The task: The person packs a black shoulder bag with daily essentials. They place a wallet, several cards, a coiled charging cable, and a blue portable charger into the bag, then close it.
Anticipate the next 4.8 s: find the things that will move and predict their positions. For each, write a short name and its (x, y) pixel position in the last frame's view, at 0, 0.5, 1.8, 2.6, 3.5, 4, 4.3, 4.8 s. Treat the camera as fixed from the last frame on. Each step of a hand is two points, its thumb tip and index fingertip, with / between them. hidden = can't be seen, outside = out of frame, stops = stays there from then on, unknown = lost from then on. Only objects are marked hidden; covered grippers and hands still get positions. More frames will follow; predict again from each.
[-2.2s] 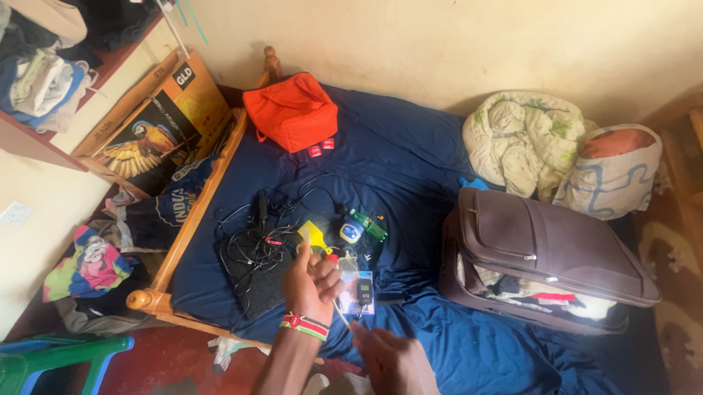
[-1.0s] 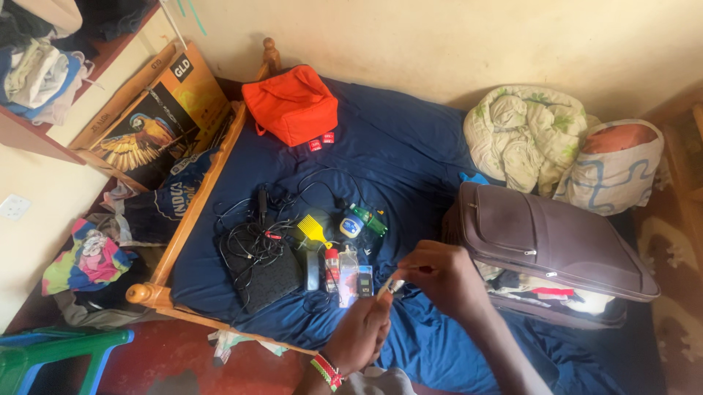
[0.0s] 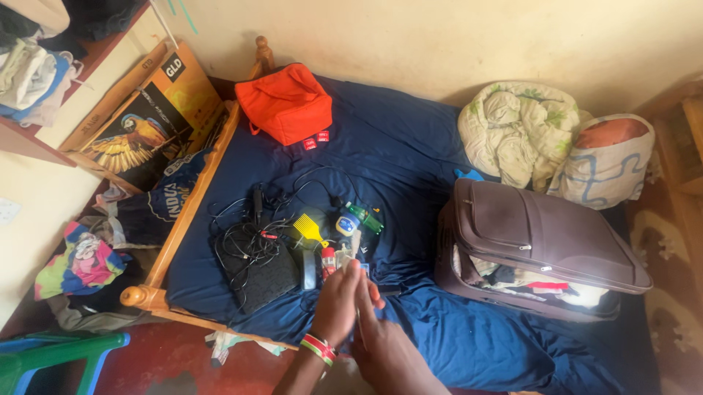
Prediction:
white charging cable: (355, 269) (320, 282) (378, 285) (364, 284) (355, 312) (351, 308) (352, 308) (385, 335)
left hand: (351, 257)/(366, 283) (302, 236)/(317, 258) (376, 290)/(375, 321) (345, 267)/(360, 300) (357, 273)/(372, 282) (360, 295)/(372, 287) (359, 305)/(373, 300) (393, 337)/(409, 344)
right hand: (353, 338)/(365, 279) (360, 367)/(356, 352) (398, 279)/(401, 275) (380, 308)/(373, 286) (369, 313)/(372, 305) (352, 333)/(358, 327) (345, 344)/(351, 341) (368, 362)/(373, 358)

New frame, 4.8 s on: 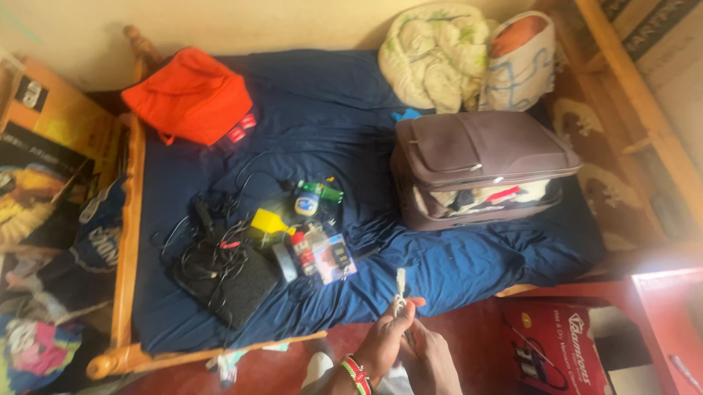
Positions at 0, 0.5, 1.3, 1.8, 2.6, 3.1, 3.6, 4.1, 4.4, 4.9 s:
white charging cable: (399, 304) (468, 312) (633, 343) (698, 340) outside outside outside hidden hidden hidden
left hand: (408, 304)/(422, 302) (488, 311)/(498, 319) (655, 346)/(656, 370) outside outside outside outside outside outside outside
right hand: (393, 337)/(394, 329) (454, 335)/(452, 351) (610, 363)/(598, 351) (677, 353)/(676, 344) outside outside outside outside outside outside

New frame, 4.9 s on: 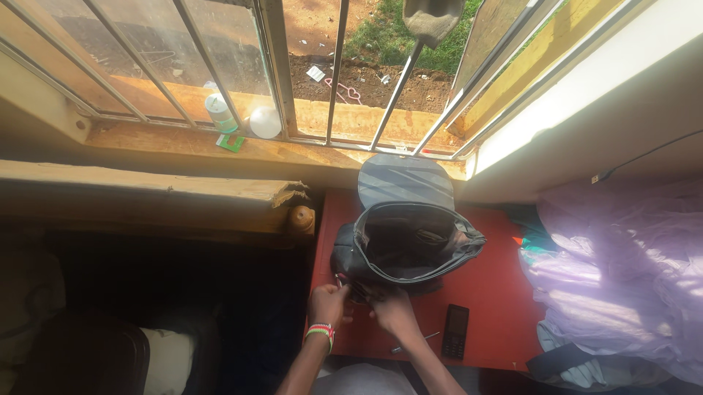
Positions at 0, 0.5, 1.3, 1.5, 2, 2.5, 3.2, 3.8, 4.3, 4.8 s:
left hand: (346, 283)/(348, 296) (344, 270)/(342, 286) (351, 273)/(358, 283) (348, 272)/(358, 278) (343, 276)/(337, 266) (341, 274)/(336, 273) (341, 276)/(337, 280) (343, 294)/(349, 283) (344, 278)/(342, 274) (341, 283)/(340, 270)
right hand: (370, 298)/(366, 288) (371, 292)/(374, 280) (380, 284)/(371, 282) (384, 284)/(374, 271) (378, 296)/(386, 282) (377, 284)/(384, 284) (357, 287)/(358, 280) (344, 286)/(347, 286) (349, 287)/(351, 290) (400, 296)/(389, 293)

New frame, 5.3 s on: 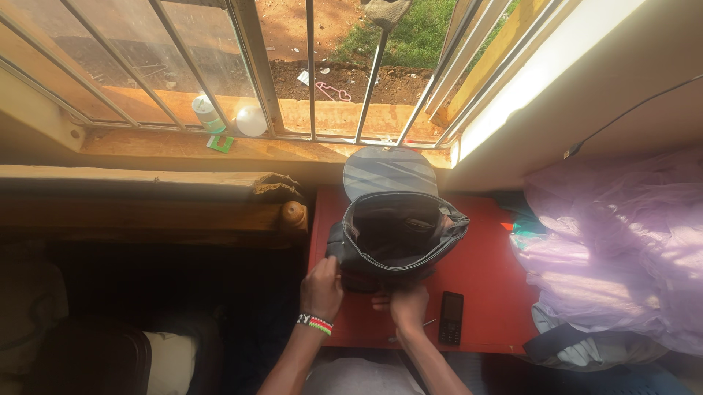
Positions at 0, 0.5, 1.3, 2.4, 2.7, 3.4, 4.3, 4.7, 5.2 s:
blue hard case: hidden hidden hidden hidden (255, 266) (255, 266) (236, 306) outside outside
left hand: (337, 273)/(336, 269) (367, 283)/(369, 285) (358, 299)/(349, 308) outside outside outside outside outside outside
right hand: (389, 282)/(385, 280) (394, 280)/(388, 283) (429, 325)/(430, 319) outside outside (250, 390)/(255, 360) (230, 343)/(244, 313) outside outside

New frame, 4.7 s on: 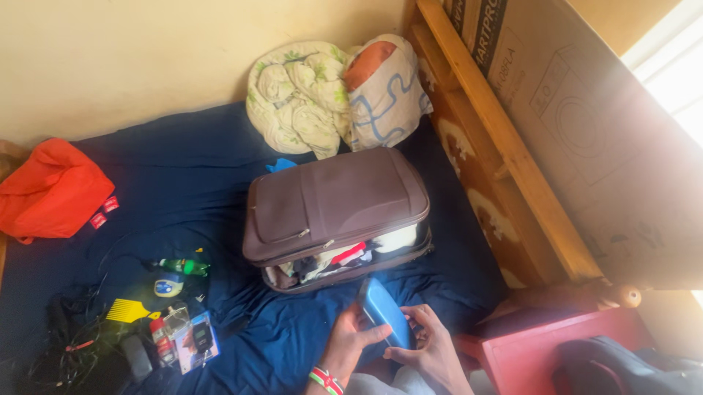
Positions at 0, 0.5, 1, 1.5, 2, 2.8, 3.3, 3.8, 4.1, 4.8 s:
blue hard case: (386, 314) (356, 335) (348, 326) (362, 334) (362, 326) (373, 328) (379, 330) (371, 335) (383, 342) (382, 347)
left hand: (385, 332)/(380, 304) (340, 340)/(345, 314) (339, 340)/(343, 312) (355, 346)/(358, 315) (361, 333)/(365, 306) (383, 348)/(373, 307) (388, 351)/(379, 309) (370, 339)/(367, 303) (357, 348)/(377, 326) (359, 337)/(368, 333)
right hand: (389, 354)/(398, 313) (348, 372)/(369, 341) (357, 361)/(357, 335) (376, 353)/(368, 329) (381, 348)/(375, 329) (377, 364)/(395, 337) (379, 367)/(405, 359) (396, 359)/(392, 338) (431, 330)/(418, 321) (410, 348)/(416, 350)

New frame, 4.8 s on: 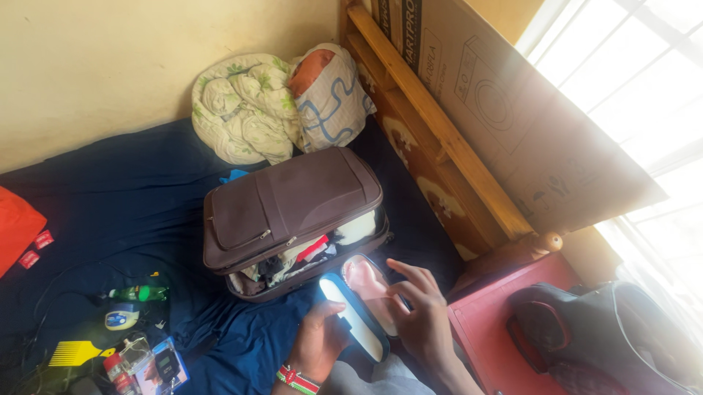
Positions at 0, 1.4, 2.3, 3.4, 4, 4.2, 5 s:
blue hard case: (360, 311) (349, 328) (536, 347) (654, 377) (672, 371) (672, 373) outside
black shoulder bag: (599, 340) (599, 340) (599, 340) outside (685, 296) (686, 297) outside
left hand: (338, 302)/(346, 298) (334, 360)/(332, 341) (516, 301)/(502, 309) (640, 307)/(610, 268) (565, 291)/(555, 283) (585, 314)/(576, 312) outside
right hand: (384, 300)/(390, 299) (368, 333)/(364, 322) (532, 382)/(560, 349) outside/(673, 382) (691, 376)/(680, 383) (691, 379)/(679, 384) outside

